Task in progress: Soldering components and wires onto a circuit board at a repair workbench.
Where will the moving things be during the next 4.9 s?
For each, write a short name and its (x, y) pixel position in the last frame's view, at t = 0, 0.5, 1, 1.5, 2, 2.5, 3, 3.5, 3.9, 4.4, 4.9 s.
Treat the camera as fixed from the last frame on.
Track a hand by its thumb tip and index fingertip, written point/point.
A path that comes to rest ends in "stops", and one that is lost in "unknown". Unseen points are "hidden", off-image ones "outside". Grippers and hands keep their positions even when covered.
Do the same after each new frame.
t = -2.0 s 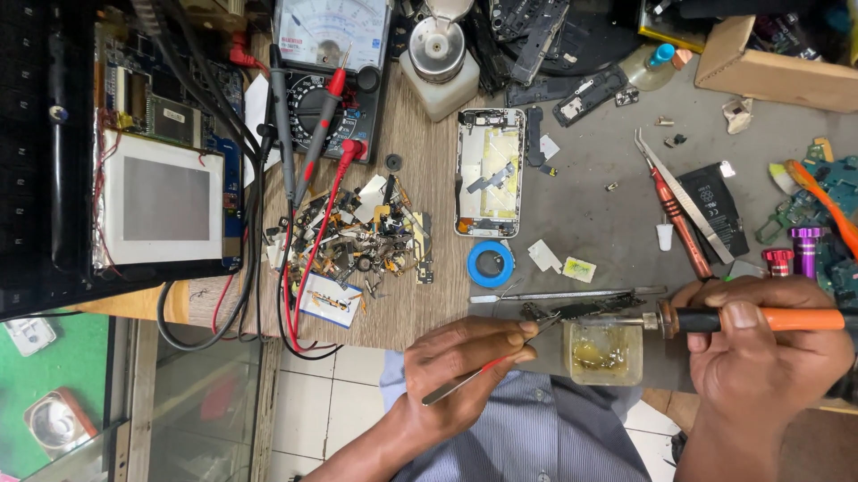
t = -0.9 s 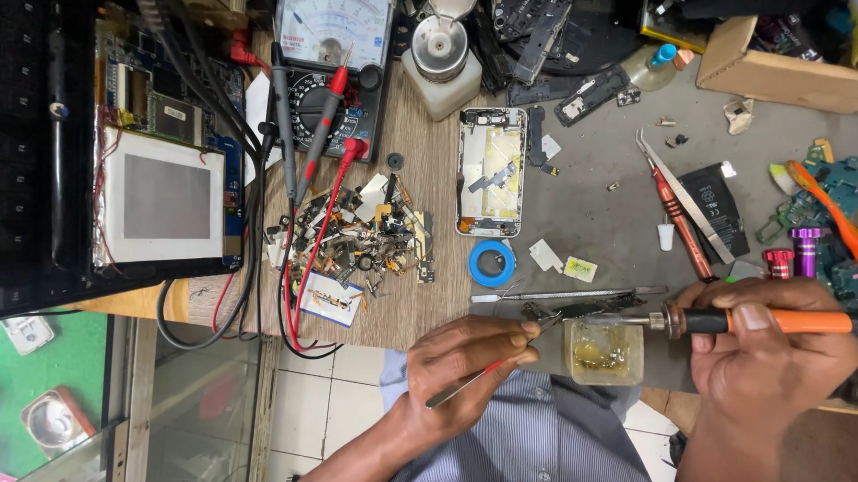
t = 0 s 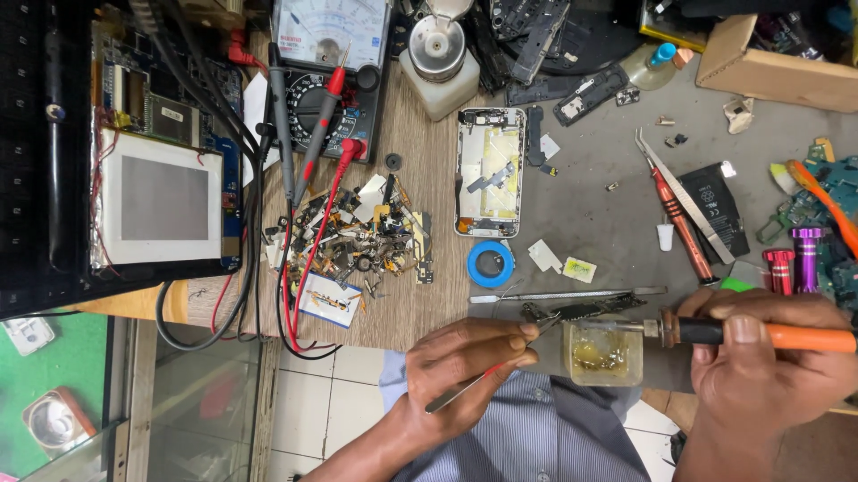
right hand: (738, 307)/(738, 322) (741, 319)/(725, 332) (740, 319)/(722, 349) (739, 318)/(727, 328) (743, 315)/(727, 328) (740, 318)/(729, 323) (736, 307)/(732, 313) (747, 311)/(739, 323) (734, 304)/(726, 309) stops

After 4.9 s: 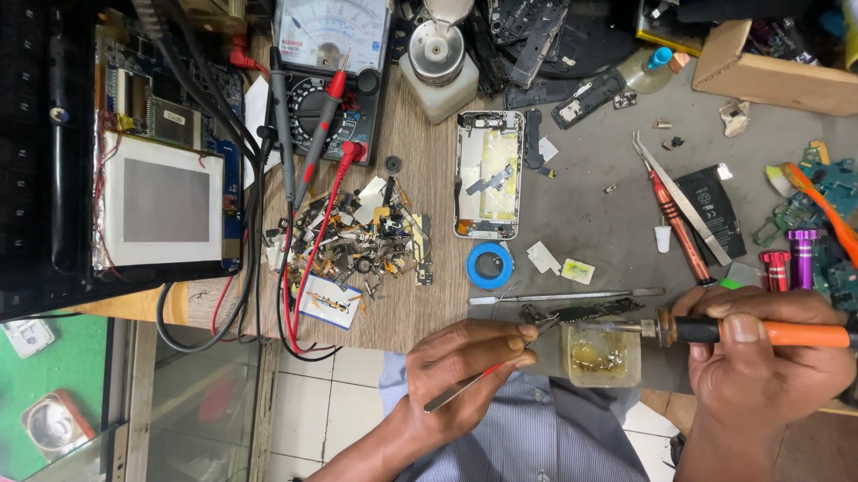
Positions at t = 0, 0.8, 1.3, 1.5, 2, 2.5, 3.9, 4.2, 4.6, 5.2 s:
orange-handled soldering iron: (709, 329) (710, 331) (709, 332) (710, 334) (745, 338) (750, 339) (749, 333) (751, 333) (752, 336) (744, 330)
red-grip tweezers: (489, 368) (490, 369) (488, 369) (489, 369) (493, 367) (489, 358) (515, 303) (516, 305) (502, 393) (505, 358)
narrow phone circuit board: (581, 312) (581, 312) (581, 312) (581, 312) (581, 312) (581, 312) (584, 293) (585, 294) (561, 326) (564, 309)
left hand: (525, 363)/(521, 347) (527, 365)/(521, 347) (526, 364)/(520, 346) (525, 363)/(520, 346) (532, 365)/(524, 348) (533, 356)/(517, 338) (542, 302)/(542, 282) (543, 305)/(542, 285) (524, 351)/(538, 338) (536, 336)/(538, 312)
right hand: (732, 308)/(724, 314) (733, 308)/(724, 318) (733, 310)/(725, 318) (737, 311)/(722, 317) (793, 321)/(769, 334) (801, 331)/(773, 331) (801, 328)/(783, 331) stops

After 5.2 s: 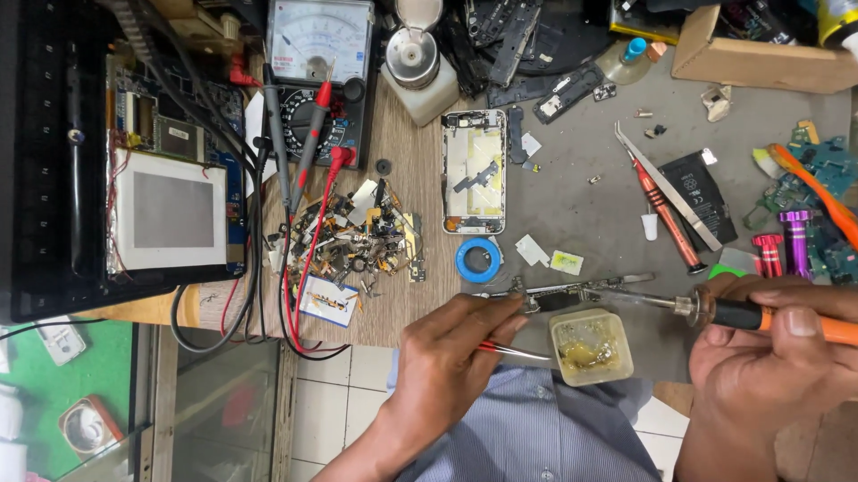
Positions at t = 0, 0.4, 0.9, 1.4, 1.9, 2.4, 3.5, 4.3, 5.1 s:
red-grip tweezers: (489, 347) (492, 324) (483, 329) (484, 327) (482, 328) (483, 327) (509, 318) (491, 307) (480, 313)
left hand: (519, 325)/(520, 301) (525, 323)/(507, 269) (523, 323)/(528, 312) (512, 318)/(523, 310) (510, 320)/(521, 311) (518, 323)/(523, 310) (527, 322)/(538, 293) (505, 310)/(517, 294) (513, 316)/(512, 286)

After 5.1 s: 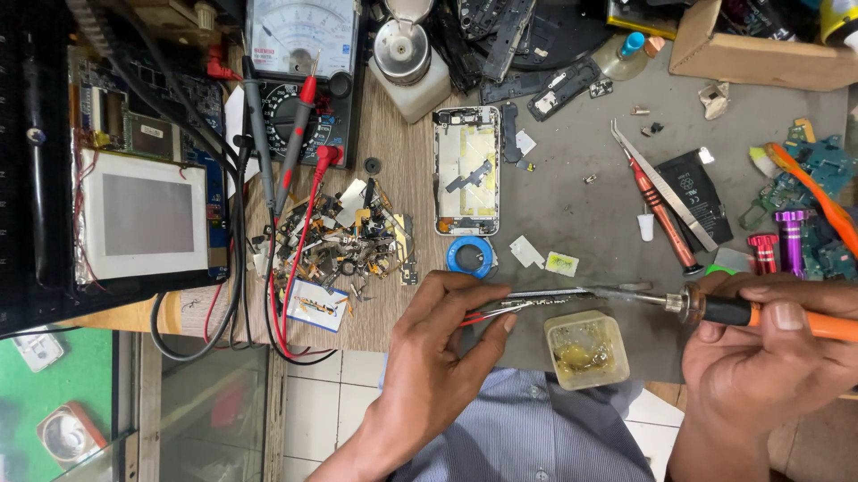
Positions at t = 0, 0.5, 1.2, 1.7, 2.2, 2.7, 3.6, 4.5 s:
orange-handled soldering iron: (725, 309) (726, 310) (726, 310) (721, 314) (739, 313) (668, 304) (736, 299) (742, 276)
red-grip tweezers: (476, 319) (471, 345) (474, 361) (472, 323) (472, 326) (473, 325) (464, 307) (489, 298)
narrow phone circuit board: (539, 301) (550, 307) (543, 306) (539, 302) (541, 303) (539, 305) (559, 281) (582, 329)
left hand: (509, 321)/(509, 291) (497, 335)/(504, 321) (486, 341)/(500, 340) (491, 319)/(498, 304) (499, 322)/(502, 305) (493, 324)/(502, 309) (492, 303)/(491, 303) (515, 312)/(507, 317)
right hand: (780, 305)/(765, 302) (779, 305)/(764, 305) (780, 305)/(767, 303) (771, 306)/(755, 309) (799, 315)/(771, 313) (738, 354)/(689, 290) (801, 366)/(748, 291) (744, 306)/(678, 294)

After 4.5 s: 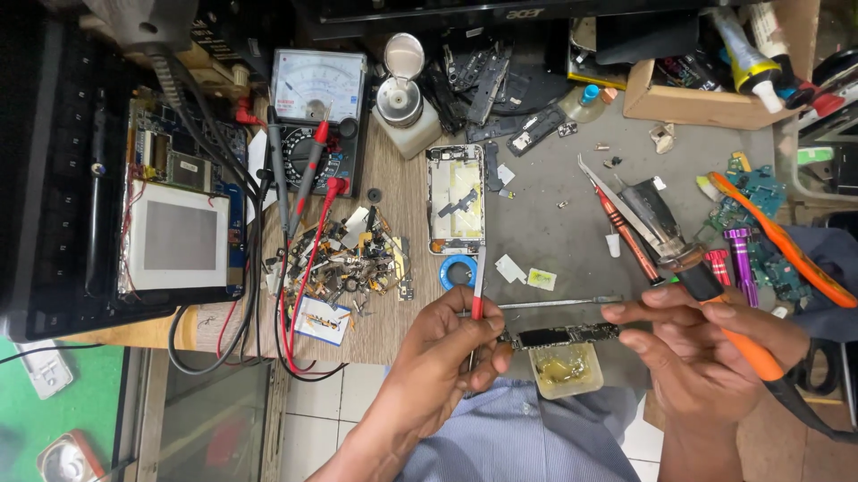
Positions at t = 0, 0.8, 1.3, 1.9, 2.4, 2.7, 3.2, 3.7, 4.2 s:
orange-handled soldering iron: (701, 285) (694, 279) (677, 271) (624, 268) (628, 264) (624, 264) (622, 266) stops
red-grip tweezers: (477, 305) (480, 302) (480, 333) (471, 344) (457, 328) (438, 348) (490, 339) (501, 351) (503, 348)
narrow phone circuit board: (563, 335) (564, 332) (557, 318) (529, 317) (532, 314) (530, 315) (542, 314) stops
left hand: (500, 317)/(493, 322) (502, 314)/(495, 320) (500, 334)/(496, 309) (481, 336)/(490, 327) (484, 335)/(474, 308) (467, 355)/(459, 313) (514, 350)/(503, 310) (525, 358)/(520, 322) (527, 354)/(521, 320)
right hand: (706, 312)/(648, 304) (632, 334)/(710, 305) (616, 314)/(643, 293) (592, 324)/(623, 287) (590, 309)/(619, 280) (594, 313)/(620, 278) (591, 317)/(616, 285) stops

